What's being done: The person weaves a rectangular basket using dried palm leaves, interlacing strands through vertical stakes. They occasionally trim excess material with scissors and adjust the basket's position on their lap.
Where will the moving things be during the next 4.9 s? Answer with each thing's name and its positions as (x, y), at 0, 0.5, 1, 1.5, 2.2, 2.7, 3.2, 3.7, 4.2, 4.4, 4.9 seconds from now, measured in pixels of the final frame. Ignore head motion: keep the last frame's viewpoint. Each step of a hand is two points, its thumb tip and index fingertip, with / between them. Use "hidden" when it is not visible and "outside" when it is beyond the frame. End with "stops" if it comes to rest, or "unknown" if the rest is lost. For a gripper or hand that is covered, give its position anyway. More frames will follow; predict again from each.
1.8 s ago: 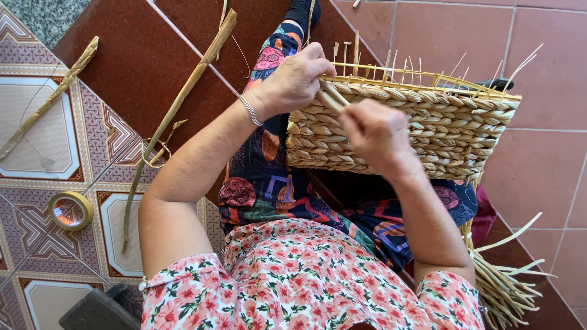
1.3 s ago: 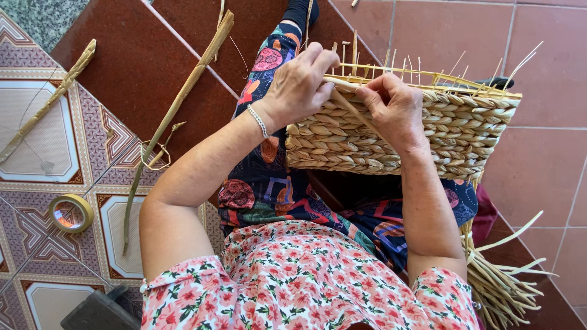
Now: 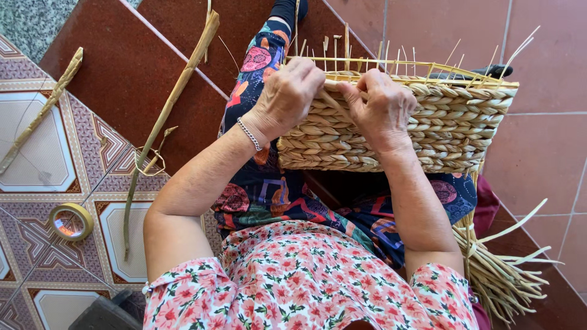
left hand: (322, 84)/(319, 79) (320, 72)/(319, 67) (326, 82)/(331, 78) (340, 87)/(337, 77) (335, 77)/(336, 70) (344, 96)/(344, 93) (350, 89)/(347, 85) (351, 89)/(347, 82) (346, 90)/(345, 87) (346, 88)/(346, 89) (344, 87)/(358, 86)
right hand: (338, 85)/(361, 94) (340, 95)/(355, 105) (349, 108)/(358, 104) (357, 92)/(366, 93) (350, 108)/(365, 105) (365, 85)/(377, 89) (367, 91)/(384, 97) (368, 113)/(374, 121) (368, 115)/(376, 123) (369, 111)/(382, 118) (368, 117)/(373, 105)

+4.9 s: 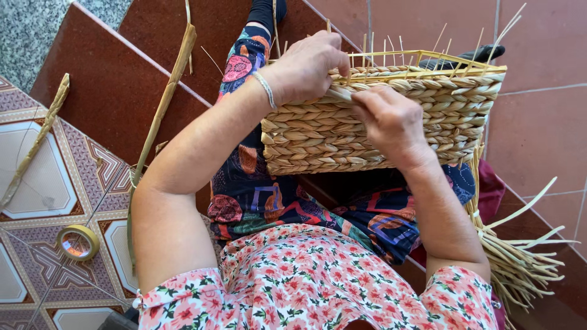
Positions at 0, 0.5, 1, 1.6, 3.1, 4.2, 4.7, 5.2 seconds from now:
rectangular woven basket: (381, 115) (373, 118) (368, 116) (324, 105) (269, 67) (319, 78) stops
bundle of dried leaves with leaf tie: (504, 252) (504, 252) (504, 252) (504, 252) (468, 227) (458, 221) stops
left hand: (328, 78)/(342, 76) (349, 97)/(342, 87) (338, 82)/(335, 83) (305, 61)/(297, 67) (240, 31)/(247, 34) (398, 183)/(416, 180) (425, 180)/(439, 168) (402, 199)/(405, 193)
right hand: (354, 107)/(357, 94) (364, 80)/(374, 80) (361, 96)/(378, 101) (412, 132)/(458, 124) (427, 195)/(434, 197) (460, 231)/(464, 227) (456, 232)/(458, 227) (457, 233)/(458, 226)

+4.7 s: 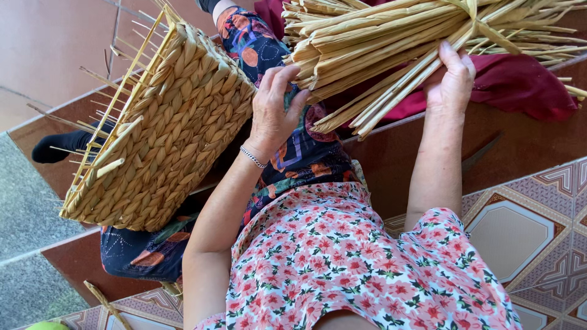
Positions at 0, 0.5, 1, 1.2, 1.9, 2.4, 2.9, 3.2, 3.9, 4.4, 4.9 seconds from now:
rectangular woven basket: (160, 128) (160, 128) (160, 128) (160, 128) (160, 128) (160, 128) (94, 182) (89, 181) (111, 167) (115, 162) (117, 167)
bundle of dried leaves with leaf tie: (427, 37) (422, 35) (420, 37) (416, 41) (395, 36) (375, 103) stops
long pale dried leaf strand: hidden hidden hidden (391, 84) (269, 123) (117, 169) (111, 163) (110, 164) (132, 142) (157, 144) (165, 168)
left hand: (306, 92)/(295, 73) (321, 120)/(317, 113) (346, 126)/(341, 108) (345, 122)/(342, 115) (230, 152)/(226, 147) (108, 198)/(97, 198) (103, 175)/(92, 179) (104, 183)/(94, 187) (117, 144)/(102, 137) (123, 146)/(105, 147) (110, 150)/(102, 150)
right hand: (446, 44)/(450, 30) (444, 46)/(444, 32) (434, 49)/(440, 34) (435, 49)/(436, 36) (330, 65)/(329, 53) (141, 152)/(128, 152) (94, 168)/(94, 165) (100, 168)/(102, 162) (120, 170)/(110, 167) (106, 141)/(114, 136) (113, 140)/(123, 138)

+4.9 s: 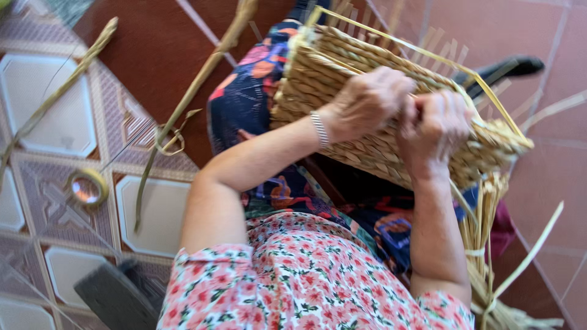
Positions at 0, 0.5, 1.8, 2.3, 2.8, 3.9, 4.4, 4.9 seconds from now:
rectangular woven basket: (390, 110) (394, 112) (378, 105) (378, 105) (378, 105) (378, 105) (378, 105) (379, 99)
bundle of dried leaves with leaf tie: (486, 298) (486, 298) (486, 298) (486, 298) (486, 298) (486, 298) (486, 298) (524, 275)
long pale dried leaf strand: (456, 192) hidden (438, 136) stops
short twisted dried leaf strand: (55, 96) (55, 96) (55, 96) (109, 140) (151, 174) (198, 93) hidden hidden
left hand: (400, 97)/(401, 91) (419, 87)/(420, 80) (172, 38)/(170, 40) unknown
right hand: (410, 99)/(417, 111) (425, 108)/(433, 112) (490, 133)/(492, 134) (481, 112)/(483, 111) (473, 132)/(477, 134) (509, 196)/(510, 197) (461, 232)/(464, 231) (435, 222)/(439, 217)

